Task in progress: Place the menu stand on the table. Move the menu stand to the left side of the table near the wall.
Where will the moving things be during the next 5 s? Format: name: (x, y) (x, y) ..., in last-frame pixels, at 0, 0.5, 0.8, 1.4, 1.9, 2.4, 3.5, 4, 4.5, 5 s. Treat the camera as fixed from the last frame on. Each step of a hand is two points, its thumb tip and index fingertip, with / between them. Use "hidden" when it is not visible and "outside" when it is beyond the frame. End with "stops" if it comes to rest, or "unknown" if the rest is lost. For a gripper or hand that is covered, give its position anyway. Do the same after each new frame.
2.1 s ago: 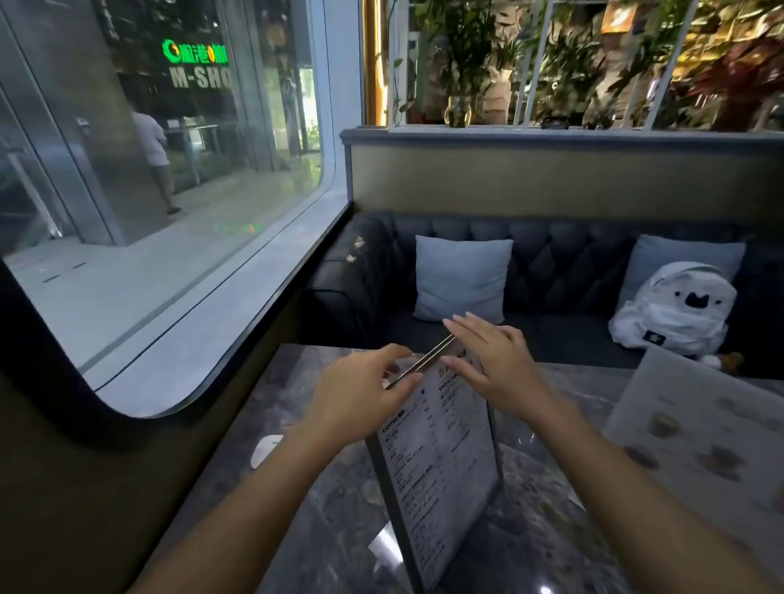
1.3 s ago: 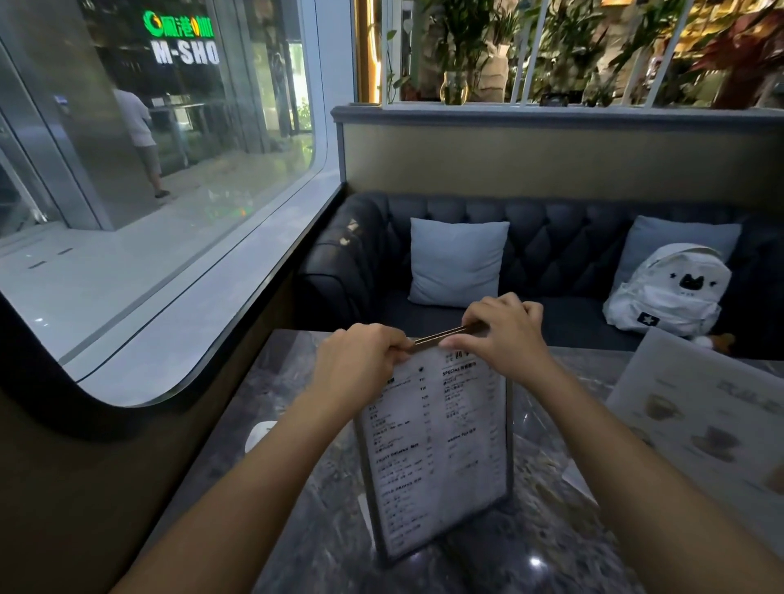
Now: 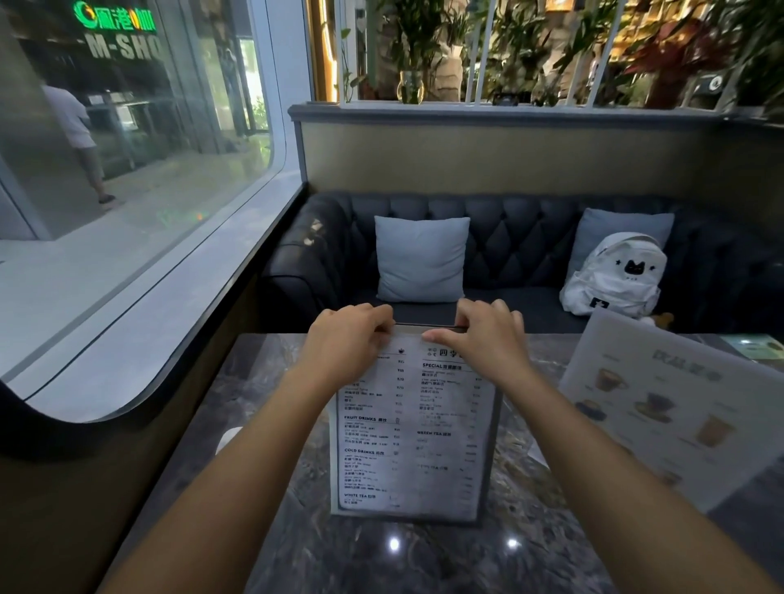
clear acrylic menu stand with drink pictures: (652, 410) (652, 410) (652, 410) (661, 423) (659, 428) (659, 433) (647, 438) stops
left hand: (386, 325)/(389, 324) (497, 318)/(489, 292) (597, 327)/(592, 297) (613, 326)/(650, 307) (610, 336)/(654, 331) (617, 365)/(657, 347) (424, 317)/(415, 277) (352, 349)/(321, 310) (344, 432)/(345, 403) (333, 434)/(335, 431)
right hand: (419, 329)/(462, 332) (505, 320)/(529, 290) (628, 334)/(651, 305) (783, 384)/(757, 365) (766, 362)/(754, 353) (753, 359)/(747, 344) (514, 315)/(520, 295) (486, 354)/(520, 326) (479, 430)/(485, 415) (487, 428)/(483, 429)

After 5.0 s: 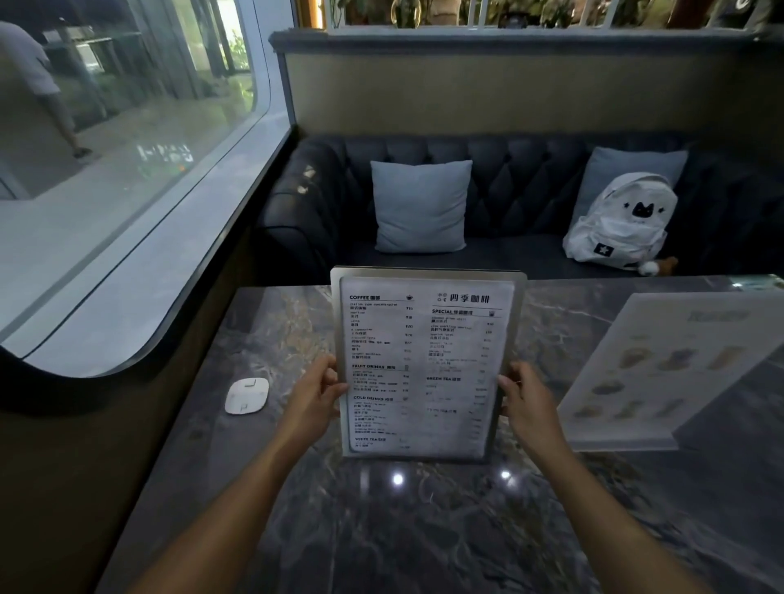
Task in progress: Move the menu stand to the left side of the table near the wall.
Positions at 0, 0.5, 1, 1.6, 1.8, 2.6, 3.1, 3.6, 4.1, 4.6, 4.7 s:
gray-framed text menu stand: (424, 369) (358, 372) (222, 469) outside outside outside outside outside outside outside outside
left hand: (342, 382)/(344, 379) (277, 416)/(277, 412) (134, 590)/outside outside outside outside outside outside outside outside (292, 562)/(261, 549)
right hand: (497, 372)/(493, 373) (437, 354)/(432, 354) (311, 394)/(306, 396) (200, 470)/(186, 478) (193, 476)/(175, 489) (256, 521)/(251, 518) (216, 507)/(217, 512) (170, 509)/(174, 515) (185, 527)/(188, 501) (324, 495)/(322, 440) (368, 488)/(365, 430)

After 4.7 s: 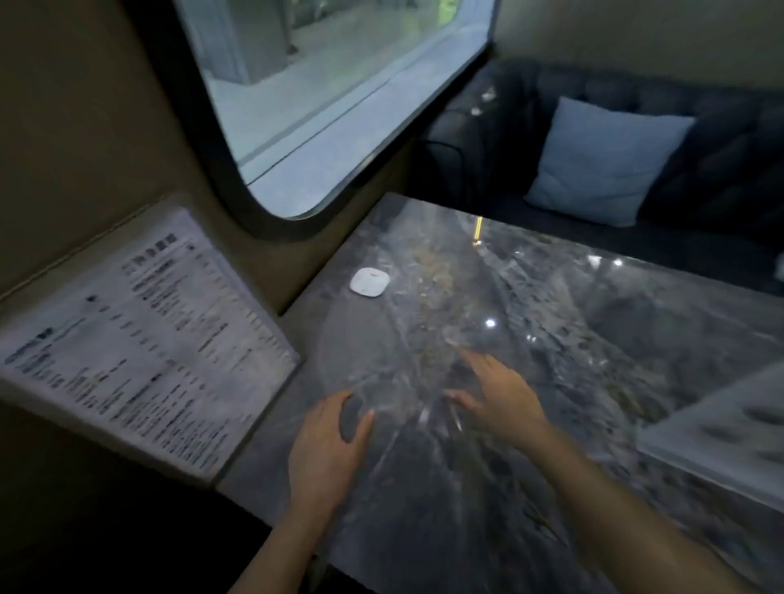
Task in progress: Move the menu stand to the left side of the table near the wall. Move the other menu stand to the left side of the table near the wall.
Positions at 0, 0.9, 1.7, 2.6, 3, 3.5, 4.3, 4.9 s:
clear acrylic menu stand with drink pictures: (735, 429) (735, 429) (727, 389) (423, 265) (373, 258) (359, 251) (315, 245) (307, 243)
left hand: (369, 408)/(349, 389) (712, 427)/(683, 388) (693, 364)/(702, 372) (336, 266)/(343, 273) (281, 265)/(293, 262) (248, 195)/(251, 189) (210, 182)/(210, 169) (206, 185)/(208, 183)
right hand: (445, 389)/(459, 343) outside outside (447, 249)/(468, 241) (379, 227)/(394, 217) (367, 217)/(382, 208) (324, 210)/(330, 198) (318, 209)/(321, 198)

